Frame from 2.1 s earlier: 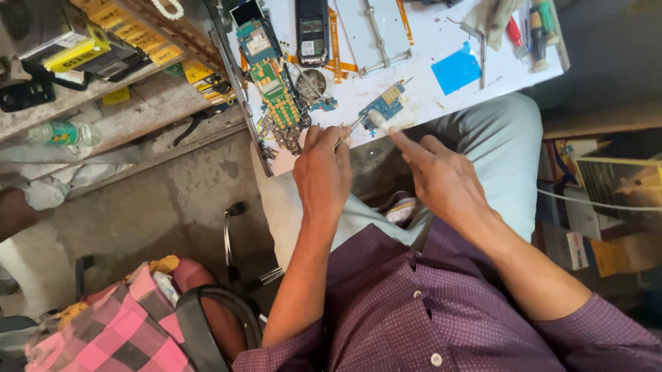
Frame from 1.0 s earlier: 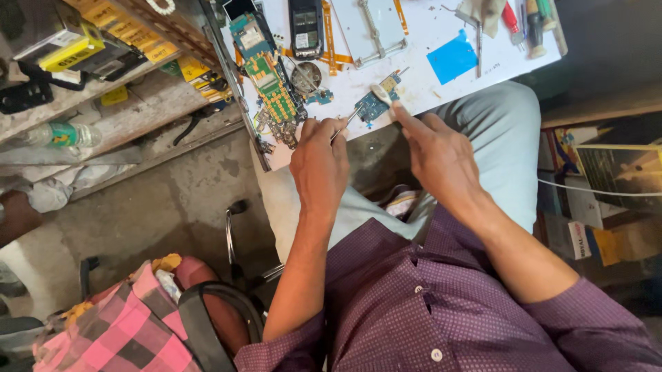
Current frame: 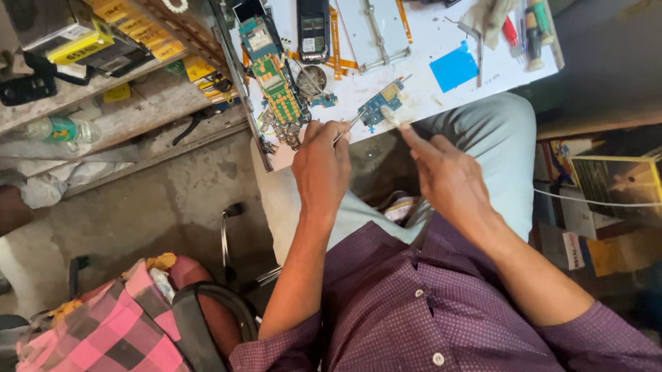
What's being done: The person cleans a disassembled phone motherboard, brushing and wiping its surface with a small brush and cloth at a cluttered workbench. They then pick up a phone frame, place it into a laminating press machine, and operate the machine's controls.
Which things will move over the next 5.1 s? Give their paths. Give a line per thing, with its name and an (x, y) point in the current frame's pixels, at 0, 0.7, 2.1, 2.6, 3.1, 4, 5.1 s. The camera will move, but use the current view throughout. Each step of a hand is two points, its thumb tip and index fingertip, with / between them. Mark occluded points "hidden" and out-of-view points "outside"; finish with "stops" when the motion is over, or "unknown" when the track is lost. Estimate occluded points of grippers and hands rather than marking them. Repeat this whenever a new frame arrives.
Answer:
blue and white toothbrush: (399, 125) (382, 119) (457, 140) (448, 165) (460, 160) (456, 157) (459, 146)
metal tweezers: (348, 127) (346, 126) (348, 134) (400, 99) (438, 31) (452, 52) (452, 52)
small blue phone motherboard: (381, 104) (382, 102) (379, 109) (371, 113) (363, 116) (374, 108) (375, 102)
left hand: (342, 136)/(343, 125) (343, 136)/(344, 125) (344, 143)/(341, 129) (389, 113)/(383, 99) (433, 51)/(421, 40) (381, 124)/(367, 89) (387, 118)/(369, 83)
right hand: (416, 153)/(403, 121) (410, 146)/(392, 115) (462, 159)/(458, 129) (444, 179)/(458, 151) (454, 174)/(473, 146) (450, 172)/(467, 144) (451, 164)/(471, 138)

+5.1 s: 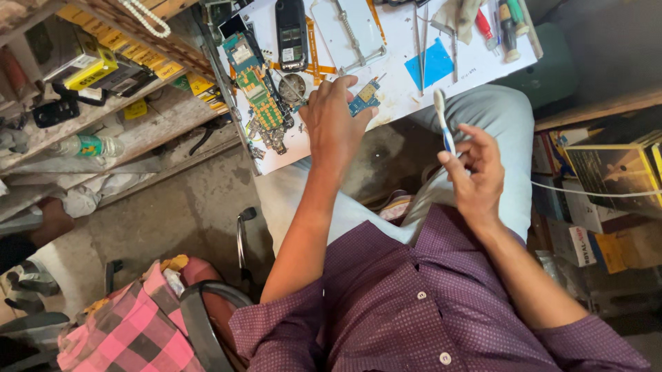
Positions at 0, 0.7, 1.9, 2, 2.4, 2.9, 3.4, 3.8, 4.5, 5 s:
blue and white toothbrush: (448, 136) (408, 77) (413, 63) stops
small blue phone motherboard: (363, 99) (371, 103) (360, 111) (361, 112) (361, 107) (357, 94) (355, 112) (356, 130) (348, 114) (353, 114)
stained whitish cloth: (456, 17) (456, 17) (456, 17) (456, 17) (456, 17) (456, 17) (456, 17) (456, 17) (482, 17) outside
left hand: (374, 114)/(354, 81) (371, 107)/(363, 95) (347, 110)/(344, 105) (350, 111)/(347, 105) (350, 102)/(347, 96) (347, 92)/(342, 88) (350, 125)/(347, 89) (351, 145)/(349, 109) (351, 132)/(335, 100) (355, 131)/(340, 102)
right hand: (442, 155)/(461, 128) (418, 99)/(409, 76) (375, 112)/(369, 103) (375, 112)/(370, 104) (376, 105)/(368, 100) (377, 104)/(369, 93) (378, 111)/(366, 105) (387, 106)/(378, 97) (500, 2)/outside outside

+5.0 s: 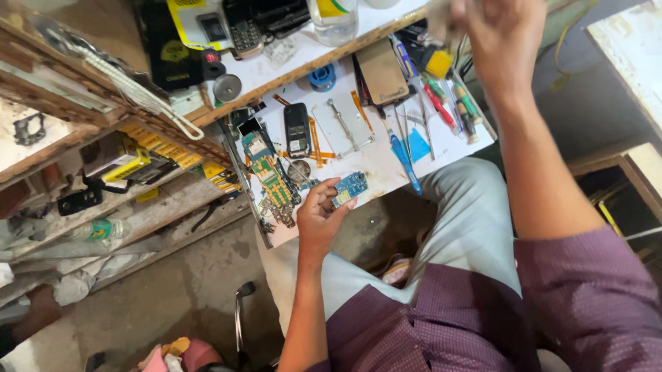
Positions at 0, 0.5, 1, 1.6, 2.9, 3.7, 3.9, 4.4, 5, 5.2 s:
small blue phone motherboard: (350, 188) (349, 187) (347, 185) (335, 195) (340, 195) (345, 197) stops
stained whitish cloth: (445, 21) (414, 56) (384, 89) (356, 179) stops

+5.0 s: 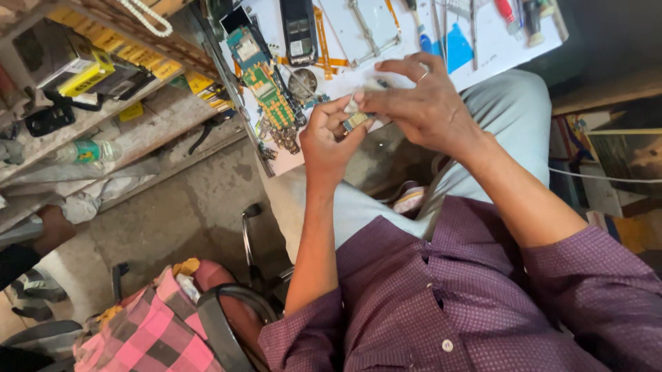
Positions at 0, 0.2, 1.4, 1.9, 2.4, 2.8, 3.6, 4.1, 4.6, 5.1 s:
small blue phone motherboard: (358, 120) (359, 120) (357, 96) (364, 100) (364, 101) (365, 102) (364, 101) (365, 107) (364, 107) (366, 114)
stained whitish cloth: (364, 95) (369, 92) (467, 31) stops
left hand: (366, 126)/(349, 102) (367, 125)/(351, 99) (360, 116)/(341, 86) (364, 122)/(355, 97) (367, 123)/(345, 79) (370, 125)/(338, 71) (355, 111)/(341, 72) (348, 113)/(340, 75) (351, 115)/(342, 74) (352, 121)/(343, 87)
right hand: (383, 114)/(364, 109) (387, 114)/(366, 109) (415, 74)/(406, 60) (401, 99)/(392, 80) (401, 103)/(394, 72) (401, 104)/(394, 75) (380, 131)/(384, 99) (385, 137)/(399, 87) (384, 137)/(400, 90) (387, 142)/(402, 97)

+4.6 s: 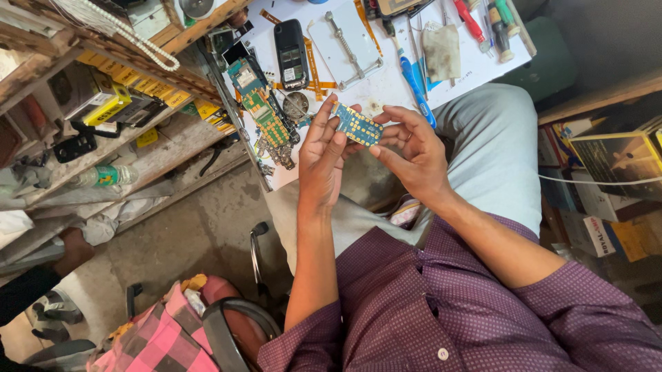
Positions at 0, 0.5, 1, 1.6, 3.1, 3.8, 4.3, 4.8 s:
small blue phone motherboard: (357, 125) (359, 131) (358, 139) (355, 142) (291, 59) stops
phone display panel with tan back: (399, 5) (399, 5) (399, 5) (399, 5) (399, 5) outside outside outside
left hand: (342, 132)/(334, 96) (343, 137)/(334, 107) (337, 135)/(333, 116) (348, 152)/(336, 121) (361, 12)/(356, 7) outside (399, 13)/outside (385, 10)/outside
right hand: (375, 151)/(386, 108) (379, 156)/(389, 114) (380, 161)/(388, 119) (382, 161)/(388, 120) (399, 219)/(388, 215) (388, 219)/(386, 210) (386, 219)/(383, 208) (381, 209)/(374, 206)

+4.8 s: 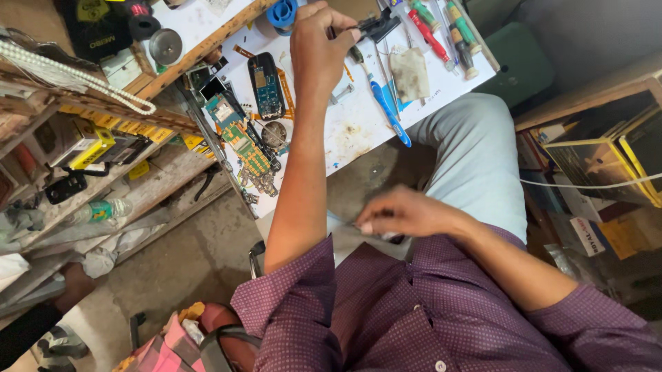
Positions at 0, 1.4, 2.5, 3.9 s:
phone display panel with tan back: (352, 28) (394, 119) (358, 175) (374, 161)
left hand: (356, 34)/(349, 23) (368, 122)/(355, 86) (338, 192)/(380, 128) (365, 175)/(376, 152)
right hand: (369, 226)/(362, 223) (433, 162)/(426, 132) (371, 244)/(369, 209) (410, 171)/(396, 161)

